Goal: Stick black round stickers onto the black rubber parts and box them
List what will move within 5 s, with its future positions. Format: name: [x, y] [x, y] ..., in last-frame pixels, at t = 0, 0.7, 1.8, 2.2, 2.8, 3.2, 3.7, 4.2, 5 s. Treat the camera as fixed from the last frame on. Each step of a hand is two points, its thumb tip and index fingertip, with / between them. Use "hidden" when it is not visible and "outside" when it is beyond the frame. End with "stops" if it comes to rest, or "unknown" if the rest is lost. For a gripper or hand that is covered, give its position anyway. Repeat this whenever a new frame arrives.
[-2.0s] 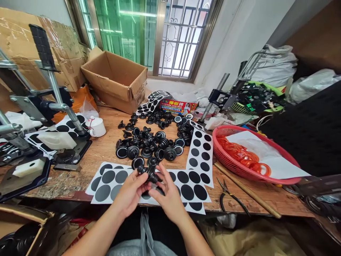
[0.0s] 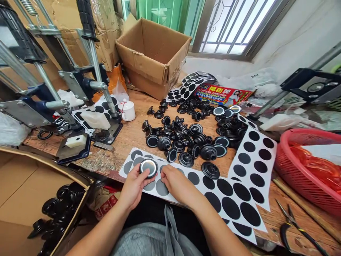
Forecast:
black round rubber part: [149, 168] [148, 168] [176, 186] [175, 186] [175, 186] [173, 185] [170, 183] [165, 190] [119, 154]
black round sticker: hidden [176, 190] [175, 185] [175, 185] [174, 185] [172, 184] [169, 182] [165, 190] [119, 154]
left hand: [150, 168]/[150, 165] [150, 168]/[150, 164] [174, 195]/[177, 171] [173, 190]/[176, 171] [172, 189]/[175, 171] [170, 189]/[172, 171] [167, 186]/[169, 169] [162, 182]/[168, 173] [121, 154]/[119, 143]
right hand: [166, 179]/[162, 179] [178, 187]/[176, 195] [185, 176]/[184, 180] [185, 176]/[183, 180] [183, 177]/[182, 181] [188, 176]/[179, 180] [176, 193]/[181, 168] [162, 175]/[171, 182] [177, 157]/[175, 154]

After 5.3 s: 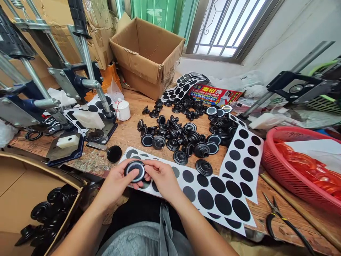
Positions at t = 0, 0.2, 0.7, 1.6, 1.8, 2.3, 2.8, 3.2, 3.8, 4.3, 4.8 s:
black round rubber part: [135, 171] [132, 161] [132, 160] [163, 178] [163, 178] [161, 178] [161, 179] [160, 179] [156, 176] [159, 183] [126, 138]
black round sticker: hidden hidden hidden [163, 178] [163, 178] [162, 178] [161, 178] [160, 178] [156, 175] [159, 184] [125, 138]
left hand: [139, 168]/[140, 159] [133, 159]/[133, 154] [133, 159]/[133, 154] [159, 185]/[163, 163] [159, 186]/[163, 163] [158, 186]/[162, 162] [159, 184]/[161, 163] [159, 183]/[161, 164] [154, 180]/[157, 161] [155, 182]/[160, 166] [120, 143]/[125, 132]
right hand: [145, 168]/[141, 164] [146, 173]/[141, 173] [146, 175]/[141, 174] [174, 170]/[172, 174] [173, 169]/[172, 175] [172, 169]/[171, 174] [171, 170]/[171, 175] [170, 170]/[170, 175] [171, 183]/[170, 165] [162, 171]/[165, 177] [130, 140]/[127, 140]

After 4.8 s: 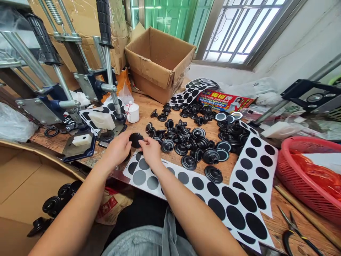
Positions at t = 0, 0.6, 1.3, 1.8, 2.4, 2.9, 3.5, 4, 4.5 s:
black round rubber part: [136, 140] [130, 136] [131, 139] stops
black round rubber part: [157, 144] [157, 144] [145, 158] [145, 155] [148, 155] [147, 156] [164, 169] [172, 177] [172, 178]
black round sticker: hidden hidden hidden hidden hidden hidden [170, 172] [174, 177] [174, 178]
left hand: [131, 144]/[136, 134] [143, 145]/[145, 134] [148, 157]/[149, 153] [149, 156]/[149, 150] [152, 157]/[151, 150] [151, 157]/[150, 151] [163, 175]/[165, 157] [167, 176]/[173, 163] [175, 190]/[175, 164]
right hand: [140, 142]/[138, 142] [171, 148]/[171, 143] [175, 156]/[170, 151] [148, 177]/[145, 174] [146, 175]/[142, 173] [146, 178]/[141, 175] [183, 168]/[181, 171] [186, 169]/[181, 170] [187, 169]/[183, 170]

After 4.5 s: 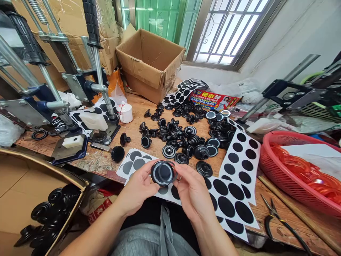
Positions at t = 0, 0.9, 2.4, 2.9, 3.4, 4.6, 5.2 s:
black round rubber part: [163, 173] [161, 175] [157, 172] [157, 174] [150, 173] [128, 144] [128, 144]
black round rubber part: [146, 142] [146, 142] [146, 142] [146, 142] [146, 142] [141, 161] [138, 160]
black round sticker: [164, 173] [161, 174] [157, 172] [157, 174] [150, 172] hidden hidden
left hand: [165, 184]/[166, 160] [160, 182]/[165, 161] [155, 175]/[159, 159] [155, 173]/[160, 161] [148, 174]/[155, 163] [143, 159]/[142, 155] [140, 157]/[140, 156]
right hand: [177, 164]/[173, 165] [171, 166]/[171, 170] [172, 181]/[173, 162] [164, 173]/[163, 167] [145, 170]/[153, 172] [157, 163]/[155, 163] [155, 162]/[154, 162]

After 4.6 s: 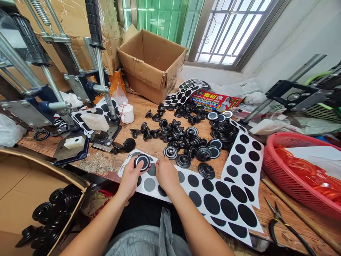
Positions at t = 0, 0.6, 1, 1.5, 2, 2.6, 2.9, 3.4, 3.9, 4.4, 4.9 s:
black round rubber part: [142, 162] [138, 162] [138, 161] [157, 169] [159, 173] [158, 174] [158, 174] [156, 173] [155, 173] [136, 164] [117, 154]
black round sticker: [152, 169] [152, 169] [151, 169] [160, 171] [159, 173] [158, 173] [158, 173] [156, 172] [155, 173] [136, 164] [117, 154]
left hand: [144, 160]/[143, 156] [141, 158]/[141, 157] [140, 157]/[140, 155] [153, 175]/[156, 157] [156, 179]/[159, 161] [155, 177]/[158, 161] [156, 177]/[159, 161] [153, 175]/[156, 160] [152, 172]/[156, 160] [135, 161]/[137, 151] [118, 160]/[114, 146]
right hand: [158, 164]/[156, 163] [156, 163]/[155, 163] [153, 172]/[152, 172] [169, 164]/[168, 166] [166, 166]/[167, 169] [165, 165]/[166, 168] [165, 166]/[166, 168] [172, 167]/[163, 167] [161, 171]/[160, 164] [137, 159]/[139, 161] [135, 147]/[132, 142]

